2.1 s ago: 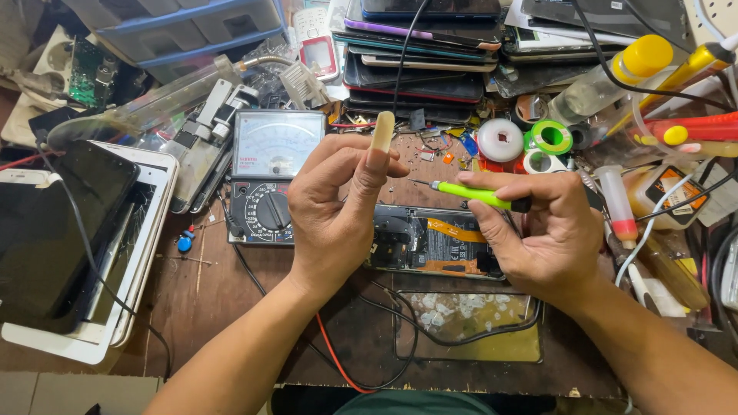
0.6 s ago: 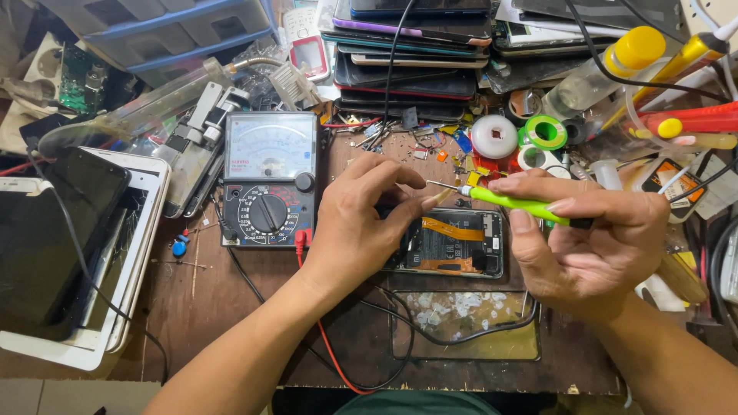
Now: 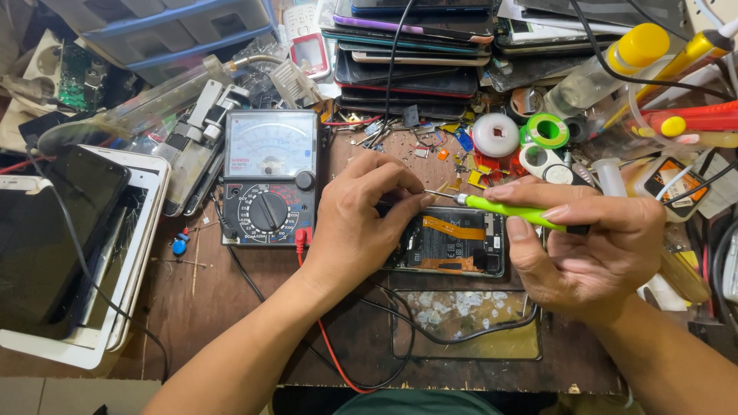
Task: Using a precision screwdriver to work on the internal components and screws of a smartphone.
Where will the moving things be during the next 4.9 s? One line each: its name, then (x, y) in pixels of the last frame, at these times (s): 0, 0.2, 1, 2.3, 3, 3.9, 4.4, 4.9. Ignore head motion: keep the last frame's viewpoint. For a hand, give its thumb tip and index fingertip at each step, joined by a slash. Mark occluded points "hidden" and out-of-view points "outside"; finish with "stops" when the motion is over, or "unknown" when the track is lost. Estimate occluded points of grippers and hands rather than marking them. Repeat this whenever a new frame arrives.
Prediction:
lime green precision screwdriver: (511, 211) (515, 210) (515, 210) (581, 209) (568, 218) (560, 221) (554, 229) (571, 240)
left hand: (429, 196)/(417, 198) (425, 195)/(416, 199) (423, 195)/(418, 197) (462, 233)/(451, 215) (475, 276)/(467, 240) (472, 273)/(468, 240) (472, 274)/(463, 240) (476, 273)/(473, 239)
right hand: (517, 221)/(553, 214) (523, 219)/(563, 210) (517, 218)/(552, 210) (559, 202)/(664, 178) (536, 232)/(588, 192) (557, 237)/(596, 209) (544, 241)/(581, 225) (543, 252)/(615, 237)

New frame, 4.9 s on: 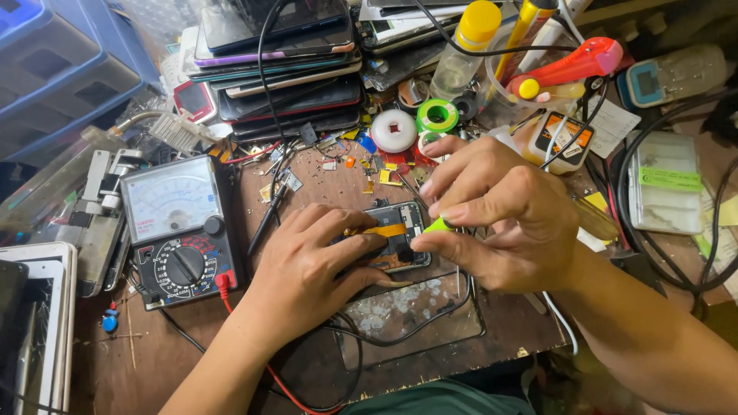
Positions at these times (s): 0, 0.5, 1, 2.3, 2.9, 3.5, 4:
lime green precision screwdriver: (436, 228) (426, 216) (424, 218) (375, 196) (413, 170) (408, 197) (402, 202)
left hand: (394, 272)/(383, 240) (391, 273)/(380, 239) (392, 274)/(382, 238) (267, 188)/(289, 189) (334, 210)/(310, 174) (339, 207)/(327, 201) (336, 208)/(327, 210)
right hand: (424, 243)/(461, 219) (431, 227)/(447, 206) (415, 251)/(441, 202) (376, 207)/(391, 188) (410, 182)/(444, 160) (414, 214)/(433, 190) (410, 219)/(426, 196)

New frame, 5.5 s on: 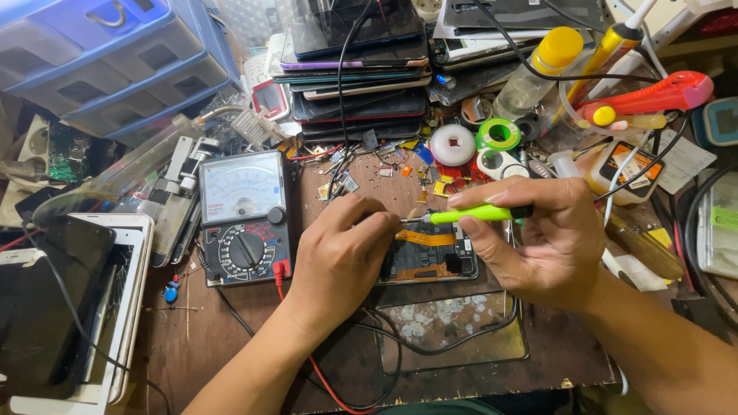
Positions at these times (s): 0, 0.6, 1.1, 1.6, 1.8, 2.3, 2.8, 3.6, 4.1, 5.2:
lime green precision screwdriver: (470, 214) (476, 221) (541, 229) (513, 238) (508, 242) (506, 243) (493, 246) (497, 255) (505, 255) (494, 248)
left hand: (389, 214)/(392, 225) (412, 233)/(413, 226) (443, 302)/(437, 235) (439, 280)/(432, 230) stops
right hand: (468, 228)/(502, 198) (468, 240)/(514, 198) (528, 235)/(580, 200) (496, 247)/(530, 217) (493, 250)/(530, 220) (493, 248)/(545, 222) (477, 269)/(516, 228) (509, 285)/(526, 254) (493, 282)/(541, 252) (495, 261)/(520, 242)

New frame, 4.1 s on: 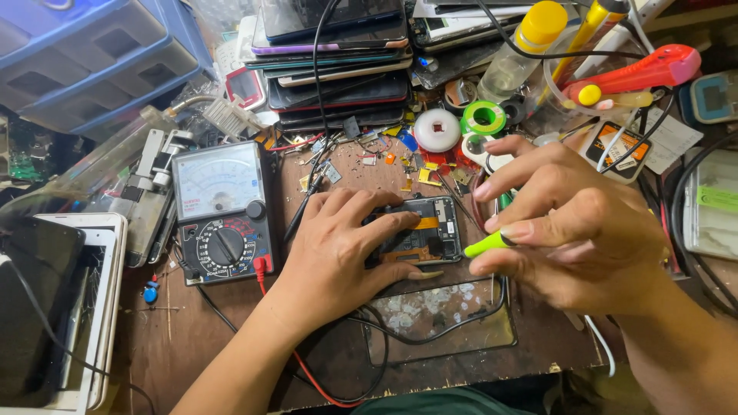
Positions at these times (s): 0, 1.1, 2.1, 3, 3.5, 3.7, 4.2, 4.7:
right hand: (475, 271)/(523, 240) (477, 250)/(500, 230) (472, 270)/(508, 239) (481, 263)/(509, 238) (480, 250)/(503, 229) (482, 269)/(509, 235) (477, 259)/(499, 234) (480, 267)/(508, 245)

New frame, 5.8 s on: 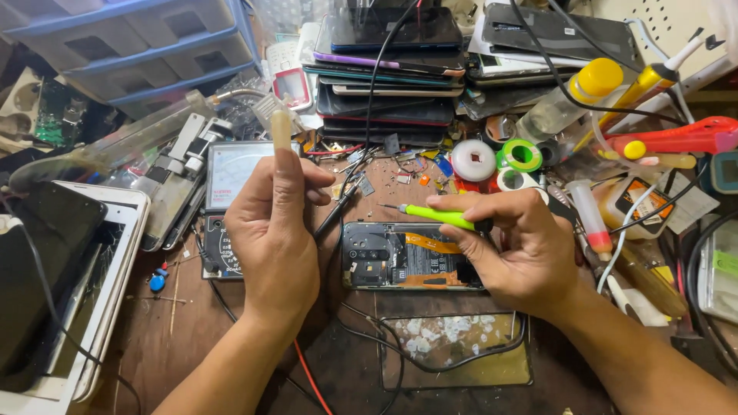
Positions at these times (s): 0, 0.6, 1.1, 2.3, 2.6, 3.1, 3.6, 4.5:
lime green precision screwdriver: (441, 216) (436, 225) (535, 200) (520, 225) (518, 224) (515, 228) (577, 251) (536, 263)
left hand: (281, 157)/(326, 184) (306, 161)/(335, 190) (422, 229)/(408, 205) (423, 229)/(415, 233) (422, 229)/(416, 232) (429, 236)/(421, 238) (454, 297)/(448, 229) (442, 269)/(444, 236)
right hand: (447, 232)/(470, 214) (441, 244)/(465, 223) (541, 200)/(603, 189) (523, 231)/(563, 216) (521, 231)/(561, 213) (506, 234)/(556, 202) (566, 249)/(645, 234) (525, 269)/(614, 258)

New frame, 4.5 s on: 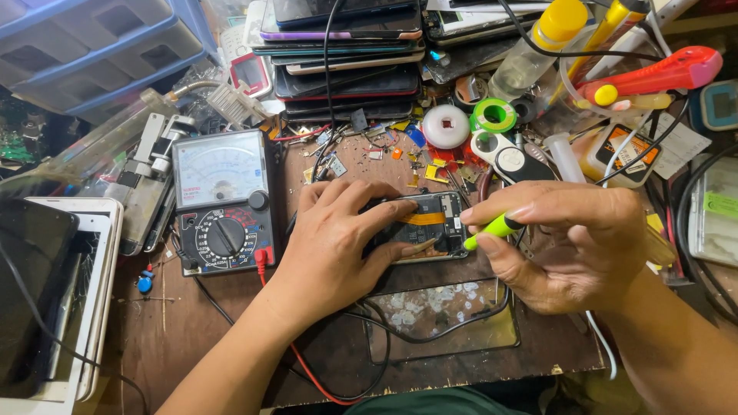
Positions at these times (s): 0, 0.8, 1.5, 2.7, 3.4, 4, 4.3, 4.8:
lime green precision screwdriver: (494, 228) (473, 235) (483, 236) (496, 248) (499, 238) (483, 243) (483, 242) (491, 244)
right hand: (491, 235)/(558, 215) (483, 246)/(511, 228) (487, 247)/(515, 229) (476, 266)/(517, 247) (482, 254)/(531, 236) (483, 251)/(513, 237) (485, 245)/(514, 235) (489, 267)/(524, 238)

